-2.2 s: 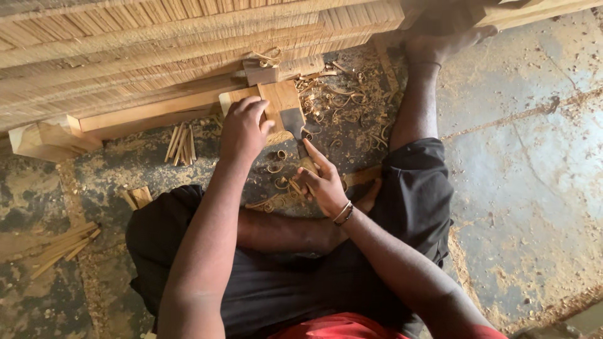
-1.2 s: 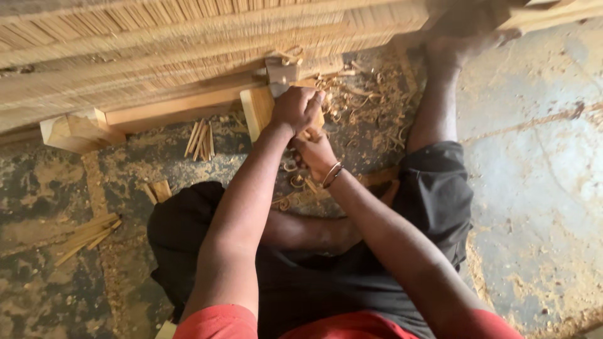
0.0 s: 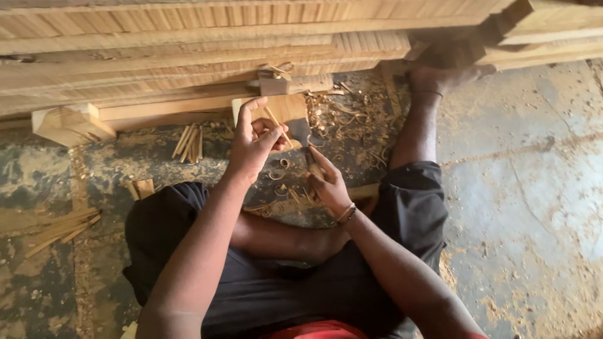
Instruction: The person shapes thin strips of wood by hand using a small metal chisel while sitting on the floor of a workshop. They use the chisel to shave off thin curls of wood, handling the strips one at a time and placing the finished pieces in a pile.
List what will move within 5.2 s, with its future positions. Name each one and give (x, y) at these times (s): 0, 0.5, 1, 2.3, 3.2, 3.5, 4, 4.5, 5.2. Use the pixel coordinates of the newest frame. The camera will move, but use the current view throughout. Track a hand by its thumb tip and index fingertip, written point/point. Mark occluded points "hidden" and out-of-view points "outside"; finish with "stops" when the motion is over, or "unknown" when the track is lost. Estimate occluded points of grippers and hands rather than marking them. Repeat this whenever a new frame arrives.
wide metal chisel with wooden handle: (308, 155) (307, 151) (307, 151) (296, 162) (291, 137) (294, 154) (294, 151) (291, 125) (356, 152)
thin wooden strip: (278, 126) (271, 124) (266, 108) (273, 107) stops
left hand: (279, 128)/(264, 103) (265, 120)/(269, 118) (262, 108)/(259, 111) (325, 151)/(320, 155) (322, 123)/(313, 133) (326, 144)/(318, 151) (325, 132)/(313, 143) (305, 104)/(306, 110) (320, 157)/(321, 156)
right hand: (307, 176)/(311, 148) (307, 174)/(312, 146) (308, 172)/(313, 146) (294, 187)/(294, 180) (286, 158)/(286, 155) (293, 182)/(291, 178) (292, 170)/(291, 168) (289, 146)/(293, 125) (344, 164)/(359, 143)

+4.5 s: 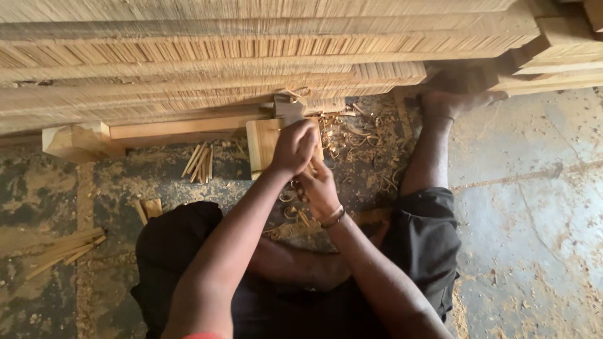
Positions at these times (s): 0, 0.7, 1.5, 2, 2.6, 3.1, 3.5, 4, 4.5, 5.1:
wide metal chisel with wooden handle: (301, 151) (365, 179) (377, 165) (370, 165) (360, 165) (356, 166) (344, 168) (336, 172) (330, 176) (323, 175)
thin wooden strip: (285, 133) (285, 133) (319, 187) (340, 219) (338, 210) (340, 201) (254, 167) hidden hidden hidden
left hand: (316, 130)/(317, 136) (329, 182)/(330, 182) (328, 231)/(329, 229) (342, 216)/(343, 209) (341, 213)/(344, 210) (340, 207)/(341, 201) (255, 167)/(257, 167) (180, 157)/(184, 155) (125, 177)/(126, 174) (43, 250)/(45, 246)
right hand: (299, 171)/(304, 150) (354, 191)/(369, 169) (366, 180)/(381, 161) (359, 181)/(374, 161) (350, 186)/(364, 160) (346, 187)/(360, 161) (337, 186)/(350, 161) (330, 186)/(342, 163) (325, 188)/(331, 161) (318, 194)/(325, 166)

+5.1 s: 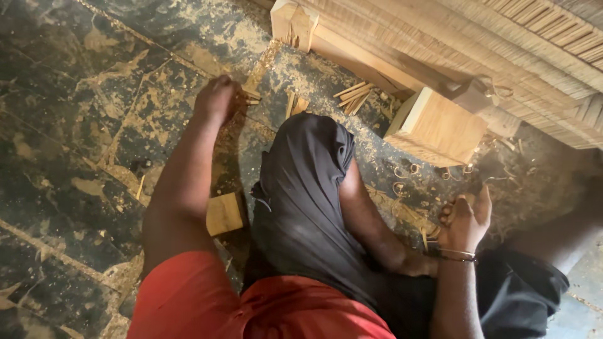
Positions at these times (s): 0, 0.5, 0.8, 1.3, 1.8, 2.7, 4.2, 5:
wide metal chisel with wooden handle: (477, 187) (473, 190) (475, 188) (474, 189) (461, 182) (466, 182) (447, 194) (451, 186)
thin wooden strip: hidden hidden (245, 100) (312, 90) (451, 114) (482, 123) (485, 131) (485, 131)
left hand: (237, 91)/(238, 90) (245, 106)/(243, 103) (247, 109)/(241, 106) (307, 85)/(308, 80) (448, 105)/(447, 89) (472, 128)/(470, 123) (477, 217)/(464, 209) (480, 205)/(463, 201)
right hand: (459, 199)/(483, 181) (457, 200)/(482, 183) (458, 200)/(483, 182) (459, 198)/(482, 183) (447, 200)/(470, 180) (451, 198)/(471, 180) (420, 213)/(425, 210) (426, 205)/(428, 204)

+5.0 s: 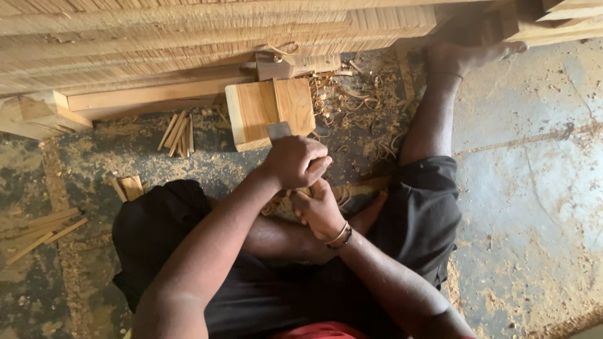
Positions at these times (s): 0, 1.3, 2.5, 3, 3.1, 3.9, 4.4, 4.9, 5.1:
wide metal chisel with wooden handle: (296, 163) (301, 131) (300, 160) (302, 144) (301, 139) (339, 132) (306, 160) stops
thin wooden strip: (277, 100) (277, 100) (277, 100) (277, 100) (277, 100) (280, 117) (280, 109) stops
left hand: (327, 164)/(314, 169) (323, 151)/(325, 146) (337, 153)/(326, 158) (337, 135)/(328, 142) (338, 130)/(331, 134) (274, 117)/(274, 118) (282, 123)/(281, 117) (284, 127)/(281, 121) (293, 129)/(291, 115)
right hand: (291, 194)/(291, 192) (307, 151)/(302, 143) (297, 190)/(298, 183) (295, 171)/(296, 168) (294, 164)/(294, 160) (327, 156)/(342, 122) (304, 182)/(311, 150) (302, 187)/(311, 151) (304, 187)/(312, 151)

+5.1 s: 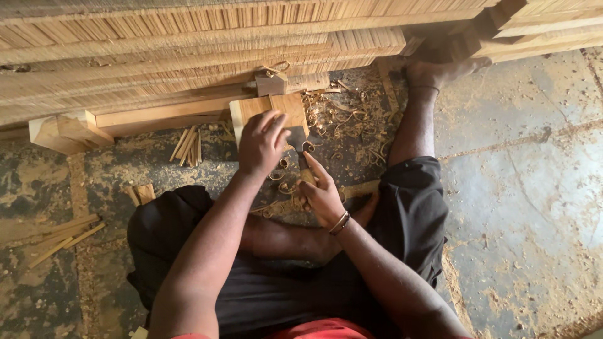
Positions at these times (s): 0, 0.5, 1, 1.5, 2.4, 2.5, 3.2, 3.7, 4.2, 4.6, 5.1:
wide metal chisel with wooden handle: (302, 159) (293, 159) (290, 147) (290, 137) (326, 134) (326, 145) (326, 142) (303, 151) (303, 153) (297, 164) (291, 149)
thin wooden strip: (273, 111) (275, 102) (275, 102) (275, 102) (277, 108) (274, 109) (271, 124) (272, 113) stops
left hand: (288, 132)/(286, 120) (318, 151)/(316, 152) (318, 138)/(313, 144) (320, 128)/(311, 136) (280, 122)/(279, 113) (283, 128)/(281, 119) (275, 130)/(278, 127) (272, 131)/(268, 122) (284, 130)/(279, 117) (324, 158)/(321, 156) (317, 139)/(309, 146)
right hand: (299, 184)/(306, 153) (289, 185)/(291, 178) (287, 175)/(285, 165) (286, 168)/(285, 154) (320, 149)/(331, 123) (318, 158)/(329, 134) (317, 161)/(331, 135) (298, 170)/(306, 143) (299, 175)/(307, 146) (294, 190)/(293, 180) (285, 173)/(285, 167)

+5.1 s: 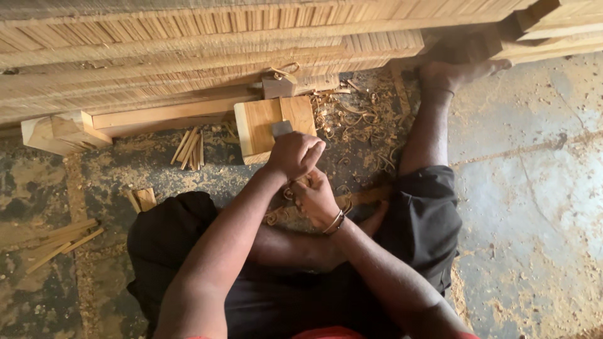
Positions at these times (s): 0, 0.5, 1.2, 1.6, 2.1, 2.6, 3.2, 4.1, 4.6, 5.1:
wide metal chisel with wooden handle: (296, 157) (293, 130) (327, 147) (311, 164) (301, 179) (297, 163) (290, 136) (293, 165) (291, 133) (279, 124)
left hand: (323, 147)/(315, 153) (319, 112)/(314, 118) (276, 139)/(275, 132) (281, 136)/(281, 131) (325, 173)/(318, 178) (325, 151)/(322, 155) (316, 134)/(307, 141) (323, 154)/(316, 159) (318, 118)/(318, 113) (239, 116)/(245, 121)
right hand: (289, 183)/(289, 176) (286, 151)/(287, 146) (318, 164)/(331, 137) (305, 183)/(315, 152) (296, 203)/(297, 190) (294, 187)/(294, 179) (288, 167)/(288, 160) (288, 192)/(286, 178) (285, 156)/(284, 145) (276, 145)/(281, 116)

